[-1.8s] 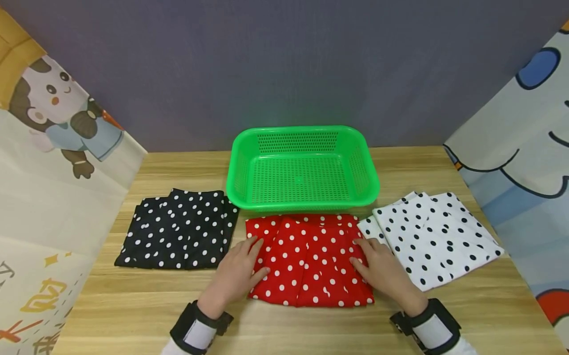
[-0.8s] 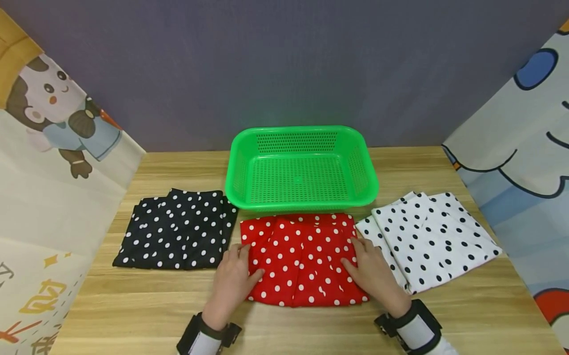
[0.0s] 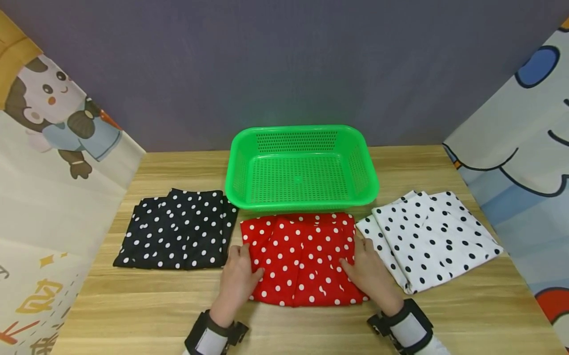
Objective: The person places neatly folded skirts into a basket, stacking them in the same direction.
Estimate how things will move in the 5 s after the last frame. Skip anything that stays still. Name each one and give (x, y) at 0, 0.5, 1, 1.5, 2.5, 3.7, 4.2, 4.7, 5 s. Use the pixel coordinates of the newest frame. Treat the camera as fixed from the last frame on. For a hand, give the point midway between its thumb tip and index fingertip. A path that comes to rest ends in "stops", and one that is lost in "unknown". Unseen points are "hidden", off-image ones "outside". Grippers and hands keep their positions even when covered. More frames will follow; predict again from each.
red polka-dot skirt: (302, 259) (302, 259) (304, 262) (306, 261) (307, 240) (307, 196) (307, 177) (305, 163) (304, 158)
left hand: (256, 260) (260, 261) (260, 264) (261, 270) (259, 253) (260, 201) (262, 178) (260, 163) (260, 160)
right hand: (352, 250) (350, 253) (352, 255) (359, 259) (362, 239) (358, 190) (356, 168) (352, 152) (349, 146)

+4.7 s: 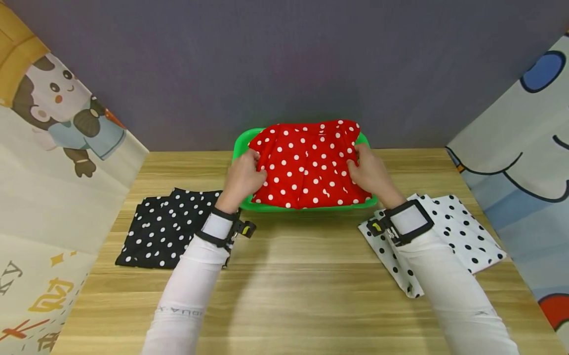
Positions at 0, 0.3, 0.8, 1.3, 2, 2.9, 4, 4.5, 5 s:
red polka-dot skirt: (308, 165) (306, 159) (306, 162) (304, 169) (302, 174) stops
left hand: (263, 164) (263, 161) (265, 163) (267, 166) (266, 171) (271, 171) (262, 195) (261, 217) (260, 233)
right hand: (355, 154) (352, 148) (348, 149) (343, 162) (335, 170) (336, 163) (349, 196) (354, 217) (363, 235)

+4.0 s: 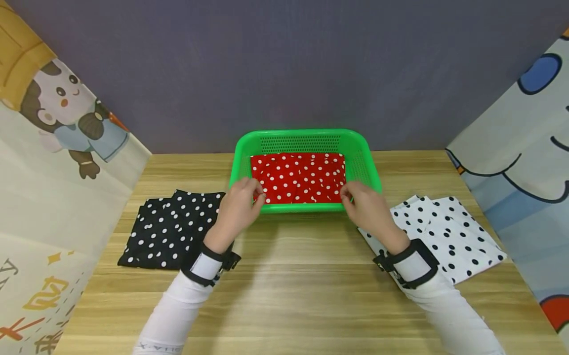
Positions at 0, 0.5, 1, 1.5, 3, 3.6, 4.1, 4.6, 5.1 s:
white polka-dot skirt: (436, 241) (436, 241) (436, 241) (436, 241) (414, 252) (400, 257) (384, 262) (372, 264) (350, 268)
left hand: (262, 195) (260, 218) (260, 233) (263, 241) (293, 257) (322, 263) (336, 272) (326, 275) (308, 276)
right hand: (348, 197) (353, 218) (362, 236) (386, 242) (381, 264) (367, 273) (349, 284) (343, 289) (361, 268)

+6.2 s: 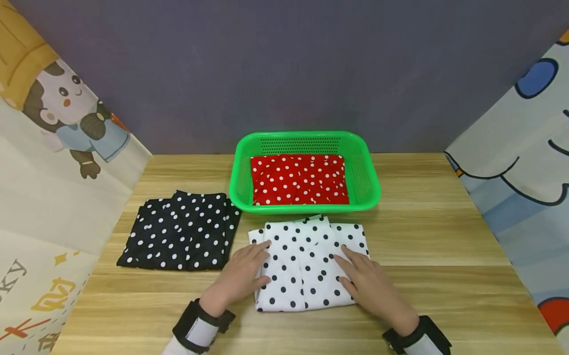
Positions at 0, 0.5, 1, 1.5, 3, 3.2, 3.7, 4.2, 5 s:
white polka-dot skirt: (310, 265) (308, 265) (308, 265) (306, 264) (308, 268) (309, 268) (310, 248) (309, 225) (309, 192)
left hand: (272, 269) (265, 263) (257, 259) (257, 256) (260, 264) (260, 266) (261, 250) (262, 224) (263, 187)
right hand: (341, 270) (347, 262) (359, 253) (358, 255) (359, 262) (362, 267) (366, 250) (363, 223) (360, 184)

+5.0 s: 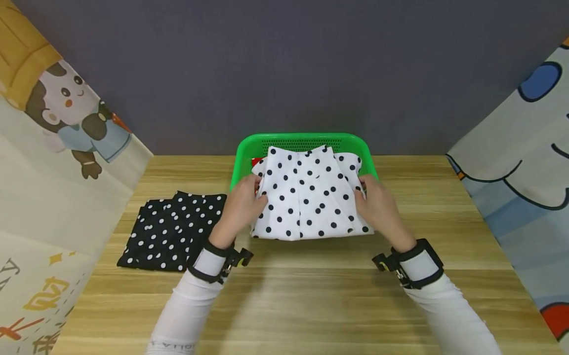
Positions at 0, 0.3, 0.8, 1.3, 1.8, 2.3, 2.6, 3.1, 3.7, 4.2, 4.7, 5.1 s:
white polka-dot skirt: (310, 194) (310, 184) (309, 170) (308, 170) (307, 173) (306, 178) stops
left hand: (264, 189) (264, 177) (263, 164) (266, 164) (267, 166) (268, 166) (268, 171) (269, 175) (269, 171) (267, 195) (249, 214) (222, 220)
right hand: (361, 186) (359, 174) (355, 160) (351, 163) (348, 167) (347, 172) (346, 173) (343, 179) (338, 175) (341, 193) (344, 222) (339, 234)

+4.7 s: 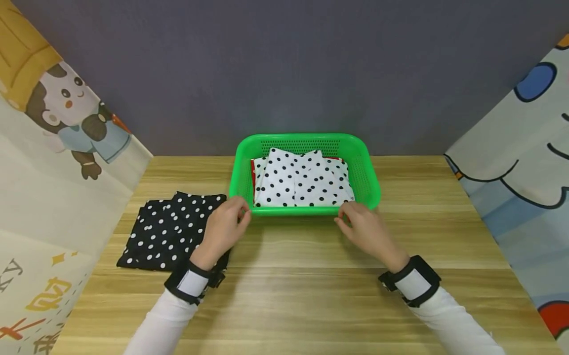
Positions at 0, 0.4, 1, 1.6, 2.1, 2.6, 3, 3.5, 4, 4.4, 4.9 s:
black polka-dot skirt: (180, 233) (180, 233) (182, 234) (183, 238) (192, 254) (211, 262) (225, 268) (241, 270) (269, 267) (289, 266) (302, 265)
left hand: (248, 214) (221, 220) (181, 219) (179, 228) (188, 243) (207, 250) (222, 254) (228, 260) (230, 268) (250, 273) (265, 271)
right hand: (342, 221) (337, 233) (316, 242) (307, 250) (293, 261) (274, 270) (266, 277) (282, 276) (311, 269) (329, 266) (344, 264)

